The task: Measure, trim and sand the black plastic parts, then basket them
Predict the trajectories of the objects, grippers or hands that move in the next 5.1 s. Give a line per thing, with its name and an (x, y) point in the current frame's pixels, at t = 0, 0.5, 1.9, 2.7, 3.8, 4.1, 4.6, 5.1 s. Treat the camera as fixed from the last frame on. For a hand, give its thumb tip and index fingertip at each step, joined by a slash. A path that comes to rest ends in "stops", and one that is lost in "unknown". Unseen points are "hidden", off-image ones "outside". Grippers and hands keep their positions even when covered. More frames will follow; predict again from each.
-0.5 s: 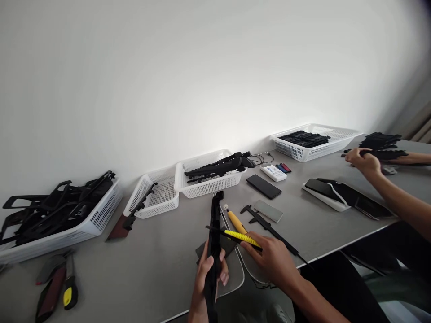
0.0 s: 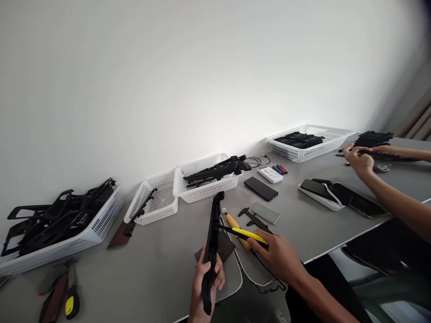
long black plastic part: (211, 248) (212, 248) (212, 249) (216, 245) (218, 239) (216, 246) (215, 247) (203, 249)
yellow and black utility knife: (248, 235) (247, 241) (246, 229) (251, 229) (251, 239) (251, 241) (251, 246) (250, 253)
left hand: (209, 257)/(213, 240) (209, 257)/(214, 240) (207, 255)/(216, 245) (210, 260)/(215, 239) (214, 264)/(217, 243) (211, 260)/(216, 241) (207, 256)/(215, 238) (222, 280)/(202, 266)
right hand: (246, 239)/(249, 246) (246, 241)/(250, 249) (245, 233)/(251, 242) (246, 232)/(252, 239) (248, 242)/(253, 248) (249, 244)/(254, 251) (249, 249)/(254, 254) (249, 257)/(252, 257)

